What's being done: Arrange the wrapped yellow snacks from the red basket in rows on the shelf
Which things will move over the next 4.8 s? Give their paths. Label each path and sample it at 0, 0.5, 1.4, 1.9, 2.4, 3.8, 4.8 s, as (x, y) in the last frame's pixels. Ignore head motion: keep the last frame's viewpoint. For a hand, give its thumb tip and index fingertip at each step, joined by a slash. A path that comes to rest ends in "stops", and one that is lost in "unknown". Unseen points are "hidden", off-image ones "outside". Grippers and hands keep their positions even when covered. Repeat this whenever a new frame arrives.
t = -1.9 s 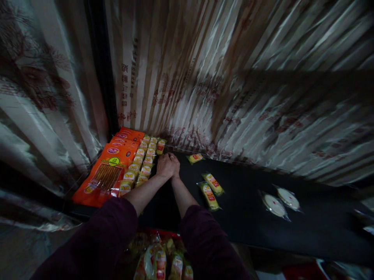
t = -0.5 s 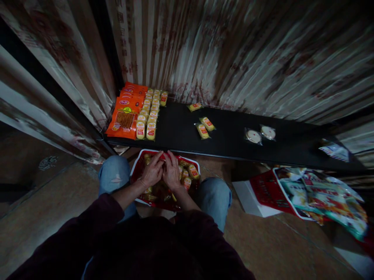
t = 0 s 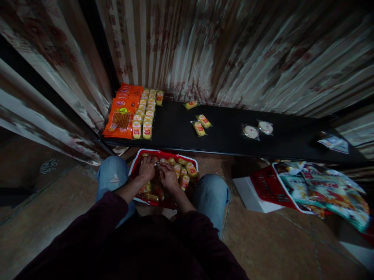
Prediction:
yellow wrapped snack cake: hidden hidden (170, 173) (167, 167) (167, 165) (163, 167) (165, 167)
left hand: (153, 167)/(155, 159) (152, 165)/(153, 162) (166, 177)/(167, 169) (166, 168)/(166, 163) (166, 168)/(168, 164) (161, 167)/(163, 164) (164, 165)/(165, 163)
right hand: (162, 172)/(158, 167) (176, 168)/(174, 163) (179, 169)/(177, 164) (172, 168)/(170, 164) (169, 167)/(170, 164) (169, 168)/(165, 166) (171, 167)/(171, 167)

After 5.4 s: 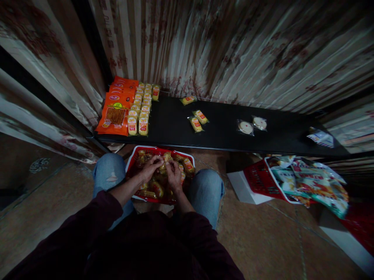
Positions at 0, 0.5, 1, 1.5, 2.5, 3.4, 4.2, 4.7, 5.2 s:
yellow wrapped snack cake: (165, 163) (167, 159) (168, 158) (169, 146) (167, 118) (162, 102) (157, 96) stops
left hand: (164, 162)/(162, 162) (165, 164)/(163, 161) (166, 161)/(164, 159) (166, 152)/(166, 148) (164, 126)/(164, 120) (163, 109)/(162, 106) (163, 103)/(165, 99) unknown
right hand: (168, 164)/(167, 162) (169, 164)/(169, 161) (172, 165)/(171, 159) (172, 153)/(172, 148) (169, 124)/(169, 121) (164, 110)/(164, 106) (161, 105)/(159, 103) unknown

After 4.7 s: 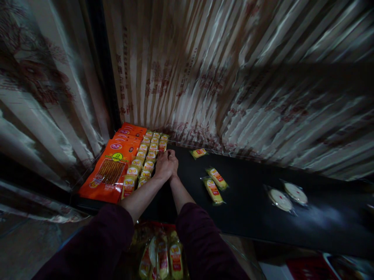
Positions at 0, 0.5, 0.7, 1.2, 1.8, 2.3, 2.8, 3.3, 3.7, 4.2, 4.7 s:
yellow wrapped snack cake: hidden hidden hidden hidden hidden hidden hidden (159, 247) (161, 250) (164, 254) (161, 258)

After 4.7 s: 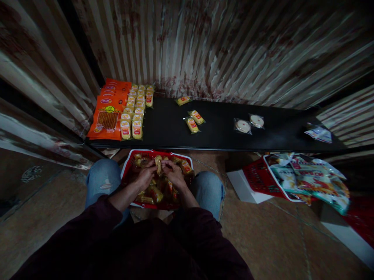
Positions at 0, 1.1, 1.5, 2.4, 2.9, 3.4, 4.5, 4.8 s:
yellow wrapped snack cake: (158, 165) (156, 165) (157, 166) (159, 165) (161, 164) (163, 162) (163, 158) (164, 155)

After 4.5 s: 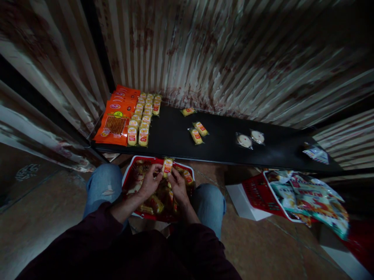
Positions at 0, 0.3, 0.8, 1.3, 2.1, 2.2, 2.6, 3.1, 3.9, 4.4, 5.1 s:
yellow wrapped snack cake: (167, 167) (168, 164) (168, 151) (168, 139) (165, 123) (164, 121) (162, 115) (160, 111) (157, 109) stops
left hand: (163, 174)/(163, 169) (162, 171)/(164, 168) (162, 159)/(163, 158) (161, 149)/(164, 144) (163, 134)/(165, 128) (164, 131)/(165, 126) (164, 124)/(164, 120) (163, 118)/(164, 116) stops
right hand: (168, 173)/(167, 166) (169, 171)/(169, 163) (169, 158)/(169, 151) (169, 146)/(168, 141) (166, 130)/(166, 126) (166, 128)/(165, 124) (163, 122)/(162, 118) (162, 119)/(160, 114) stops

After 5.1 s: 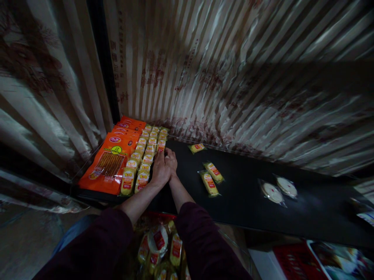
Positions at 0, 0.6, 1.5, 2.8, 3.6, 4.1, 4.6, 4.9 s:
left hand: (168, 157)/(169, 152) (168, 160)/(166, 152) (168, 184)/(169, 178) (137, 211)/(141, 191) (141, 197)/(135, 181) (140, 195)/(138, 179) (138, 194)/(137, 177) (137, 194)/(135, 176)
right hand: (165, 156)/(163, 150) (166, 157)/(163, 151) (164, 180)/(159, 173) (150, 188)/(149, 178) (149, 186)/(151, 176) (145, 184)/(149, 172) (145, 183)/(149, 173) (144, 184)/(147, 174)

